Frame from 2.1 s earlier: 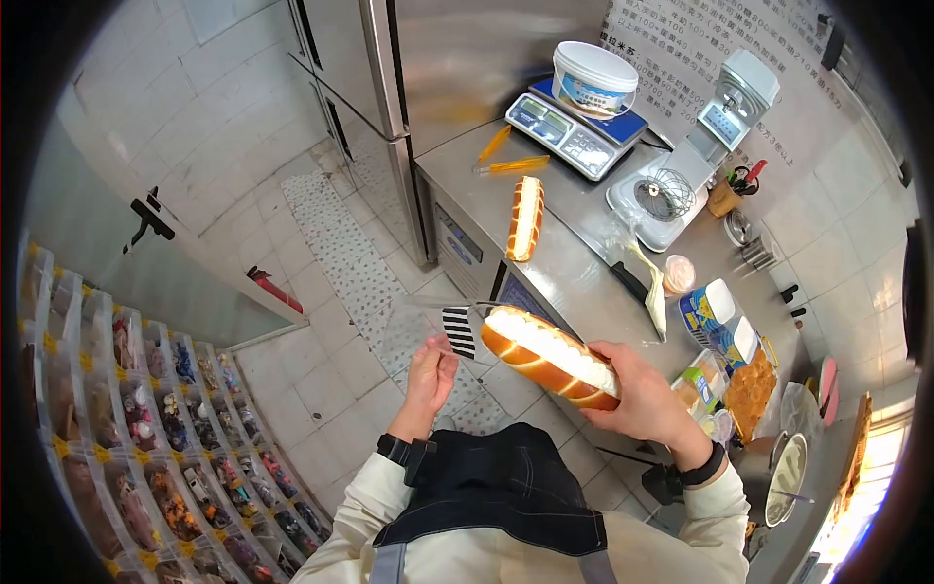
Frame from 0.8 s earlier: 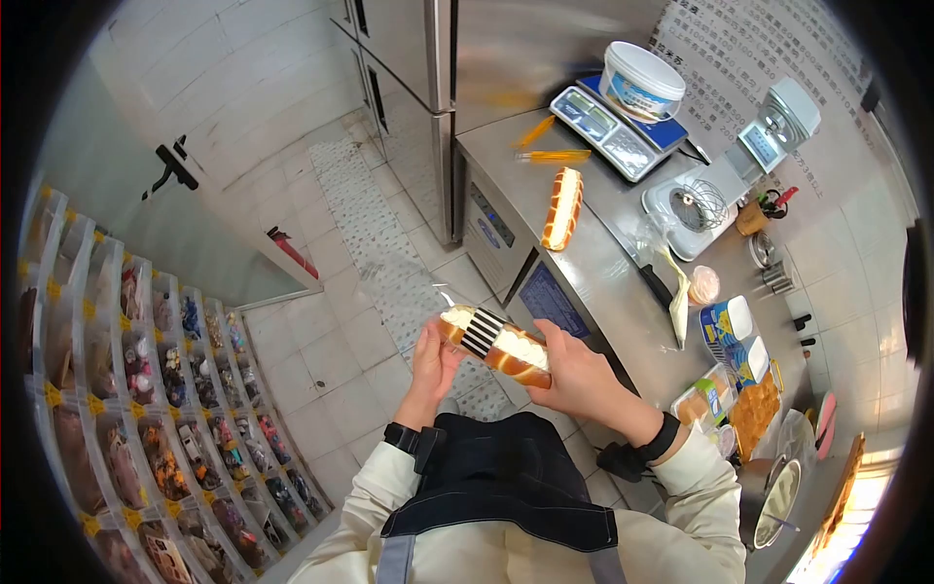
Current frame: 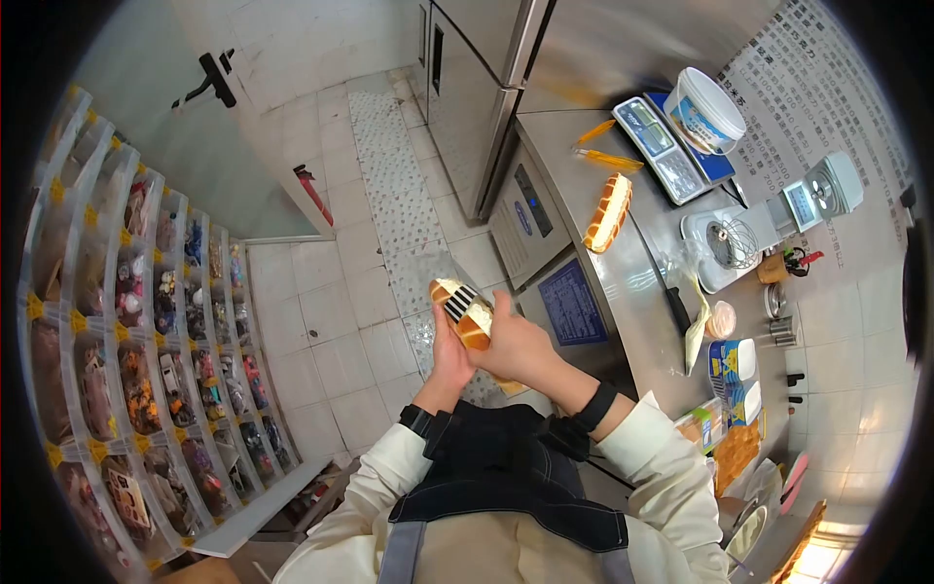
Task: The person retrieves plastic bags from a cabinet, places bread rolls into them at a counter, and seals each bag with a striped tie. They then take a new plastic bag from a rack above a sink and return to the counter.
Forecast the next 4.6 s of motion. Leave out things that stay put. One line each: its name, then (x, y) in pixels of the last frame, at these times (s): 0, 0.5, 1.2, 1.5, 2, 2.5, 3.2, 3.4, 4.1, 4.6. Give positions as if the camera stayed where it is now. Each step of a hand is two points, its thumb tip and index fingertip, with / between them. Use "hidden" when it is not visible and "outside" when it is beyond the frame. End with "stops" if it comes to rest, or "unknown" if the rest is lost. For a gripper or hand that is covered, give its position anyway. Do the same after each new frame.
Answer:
cream-filled bread roll: (467, 317) (465, 366) (465, 406) (456, 412) (442, 411) (453, 416) (449, 406) (454, 404) (467, 407) (463, 391)
clear plastic bag with striped edge: (445, 283) (435, 321) (432, 358) (429, 354) (454, 334) (491, 317) (446, 348) (446, 348) (459, 344) (460, 351)
left hand: (436, 306)/(468, 294) (429, 334)/(465, 333) (436, 374)/(467, 367) (433, 380)/(466, 382) (424, 378)/(463, 376) (436, 380)/(475, 381) (433, 365)/(465, 364) (434, 368)/(466, 371) (444, 381)/(477, 376) (444, 384)/(478, 379)
right hand: (472, 354)/(504, 296) (469, 336)/(463, 309) (462, 366)/(464, 364) (464, 368)/(466, 365) (497, 290)/(484, 316) (545, 231)/(540, 230) (466, 382)/(470, 360) (470, 373)/(473, 368) (476, 381)/(473, 374) (473, 381)/(479, 378)

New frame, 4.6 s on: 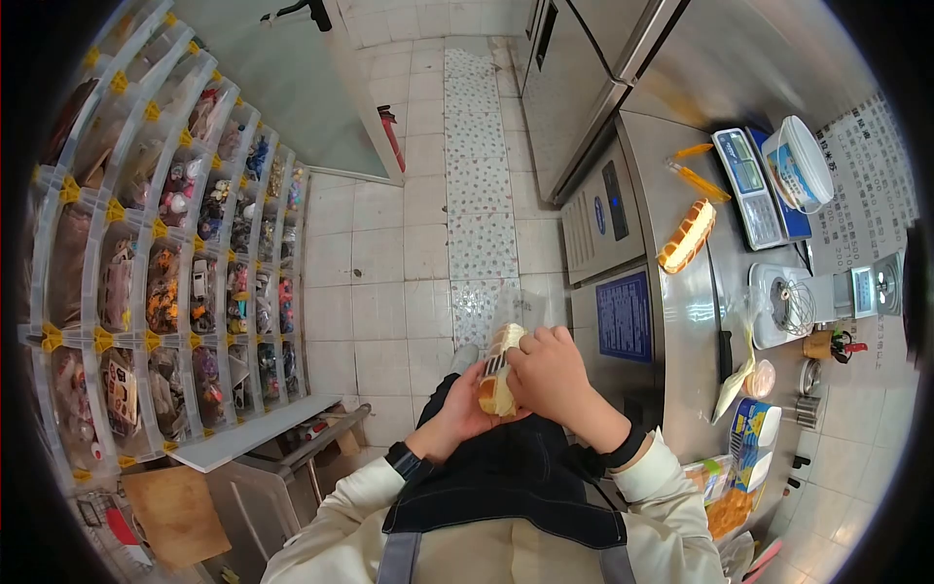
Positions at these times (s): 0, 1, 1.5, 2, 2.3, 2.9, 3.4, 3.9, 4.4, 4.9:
cream-filled bread roll: (501, 374) (505, 368) (501, 362) (501, 361) (499, 343) (671, 281) (707, 314) (713, 304) stops
clear plastic bag with striped edge: (511, 333) (508, 343) (497, 368) (497, 378) (496, 385) (655, 339) (687, 348) (697, 330) stops
left hand: (484, 361)/(519, 366) (489, 336)/(519, 337) (481, 344)/(512, 344) (481, 344)/(508, 340) (478, 327)/(511, 326) (667, 276)/(695, 274) (708, 295)/(719, 312) (709, 287)/(710, 292) (737, 312)/(736, 317) (711, 319)/(711, 321)
right hand: (517, 368)/(523, 366) (514, 382)/(518, 377) (514, 393)/(517, 385) (514, 400)/(518, 391) (521, 426)/(526, 422) (693, 468)/(717, 448) (742, 357)/(712, 340) (734, 339)/(719, 334) (725, 459)/(732, 458) (754, 443)/(766, 446)

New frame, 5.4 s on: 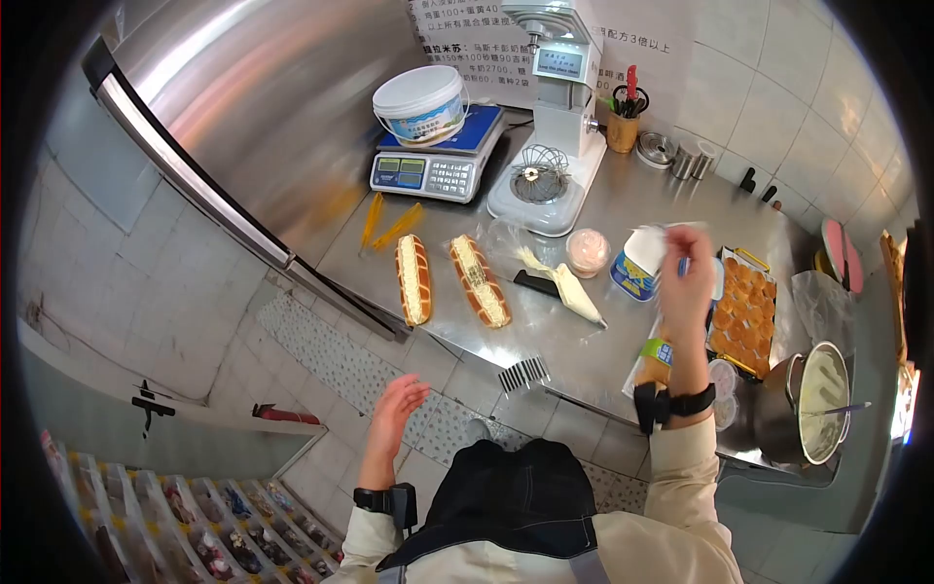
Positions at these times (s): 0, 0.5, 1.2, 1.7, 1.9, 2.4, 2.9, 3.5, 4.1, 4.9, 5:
clear plastic bag with striped edge: (661, 254) (371, 401) (286, 413) (349, 424) (376, 424) (325, 417) (328, 414) (334, 421) (318, 437) (298, 413) (296, 408)
left hand: (403, 385)/(414, 374) (349, 408)/(366, 400) (291, 431)/(303, 425) (352, 461)/(358, 449) (366, 463)/(367, 450) (320, 417)/(326, 423) (322, 415)/(343, 418) (305, 424)/(314, 416) (312, 425)/(329, 434) (276, 412)/(297, 424) (279, 407)/(300, 412)
right hand: (664, 253)/(666, 240) (398, 420)/(386, 391) (314, 438)/(307, 435) (354, 469)/(353, 465) (367, 476)/(366, 472) (346, 446)/(317, 440) (349, 445)/(334, 436) (369, 437)/(358, 431) (367, 446)/(359, 448) (399, 357)/(392, 332) (414, 332)/(426, 303)

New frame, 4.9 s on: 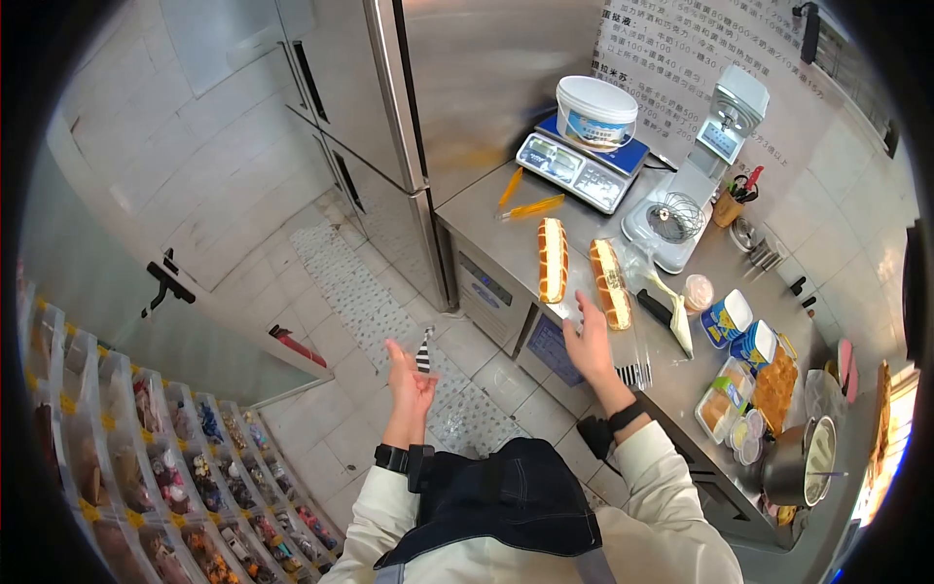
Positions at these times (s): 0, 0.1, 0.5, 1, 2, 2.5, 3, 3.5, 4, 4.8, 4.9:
cream-filled bread roll: (552, 260) (552, 260) (551, 259) (543, 271) (496, 337) (492, 351) (474, 349) (437, 357) (441, 384) (457, 382) (454, 382)
clear plastic bag with striped edge: (414, 350) (411, 344) (413, 337) (387, 327) (385, 329) (388, 338) (404, 338) (375, 337) (376, 363) (389, 367) (391, 367)
left hand: (384, 341)/(407, 362) (386, 336)/(413, 350) (384, 331)/(415, 333) (357, 332)/(385, 344) (340, 337)/(379, 353) (337, 345)/(379, 356) (370, 335)/(399, 339) (379, 344)/(406, 325) (374, 366)/(399, 349) (393, 363)/(421, 354) (395, 366)/(424, 355)
right hand: (567, 323)/(573, 297) (564, 306)/(582, 284) (532, 259)/(567, 256) (537, 275)/(536, 266) (535, 367)/(511, 306) (525, 381)/(508, 318) (505, 382)/(502, 312) (455, 393)/(464, 321) (475, 422)/(469, 341) (489, 407)/(492, 354) (484, 407)/(488, 355)

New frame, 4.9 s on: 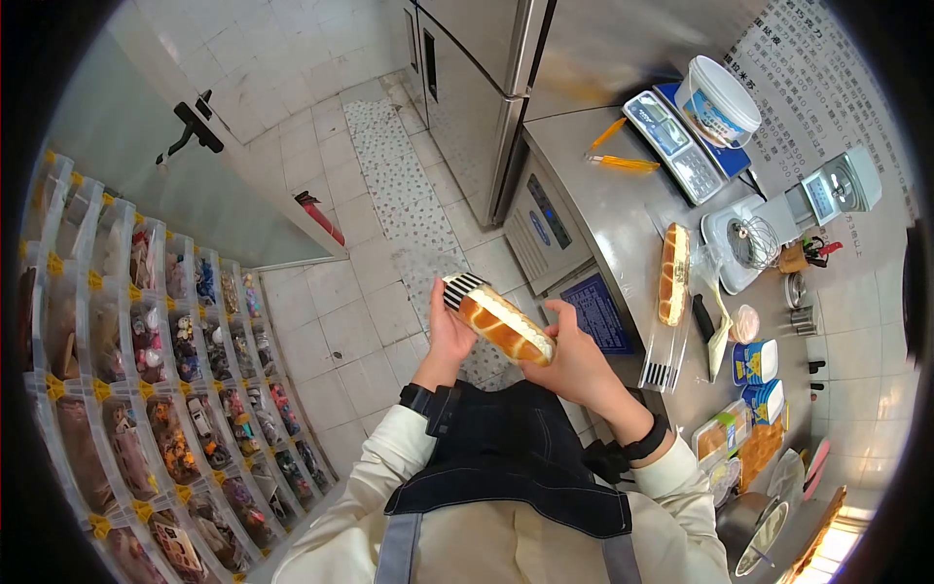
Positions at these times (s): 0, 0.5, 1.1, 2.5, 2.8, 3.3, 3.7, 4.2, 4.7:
cream-filled bread roll: (499, 320) (473, 314) (464, 344) (477, 381) (463, 311) (531, 223) (624, 241) (646, 235) (652, 249)
clear plastic bag with striped edge: (430, 277) (431, 278) (429, 294) (476, 395) (481, 358) (542, 286) (614, 281) (628, 279) hidden
left hand: (436, 278)/(471, 276) (427, 290)/(467, 285) (425, 311)/(464, 308) (438, 357)/(482, 360) (443, 306)/(474, 299) (504, 213)/(536, 206) (610, 225)/(629, 230) (634, 227)/(639, 235) (739, 406)/(743, 408)
right hand: (529, 364)/(553, 307) (494, 347)/(518, 291) (478, 315)/(483, 309) (488, 382)/(491, 378) (519, 413)/(521, 405) (652, 382)/(656, 371) (701, 416)/(706, 406) (660, 508)/(668, 499) outside

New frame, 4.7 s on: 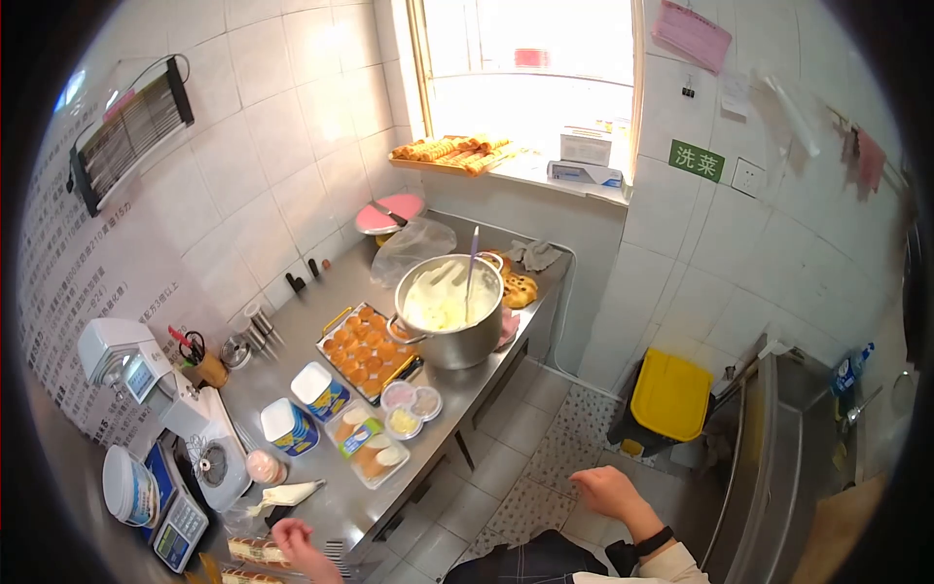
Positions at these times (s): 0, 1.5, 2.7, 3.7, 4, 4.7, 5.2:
thin gold twist tie: hidden hidden hidden (486, 471) outside outside outside
thin gold twist tie: hidden hidden hidden hidden (461, 569) (239, 541) (232, 552)
left hand: (294, 529)/(294, 524) (405, 367)/(408, 361) (482, 244)/(464, 233) (487, 477)/(482, 477) outside outside outside
right hand: (582, 486)/(574, 480) (528, 169)/(527, 169) (484, 191)/(484, 192) (486, 466)/(481, 463) (449, 556)/(446, 554) (227, 530)/(229, 529) (214, 538)/(219, 537)

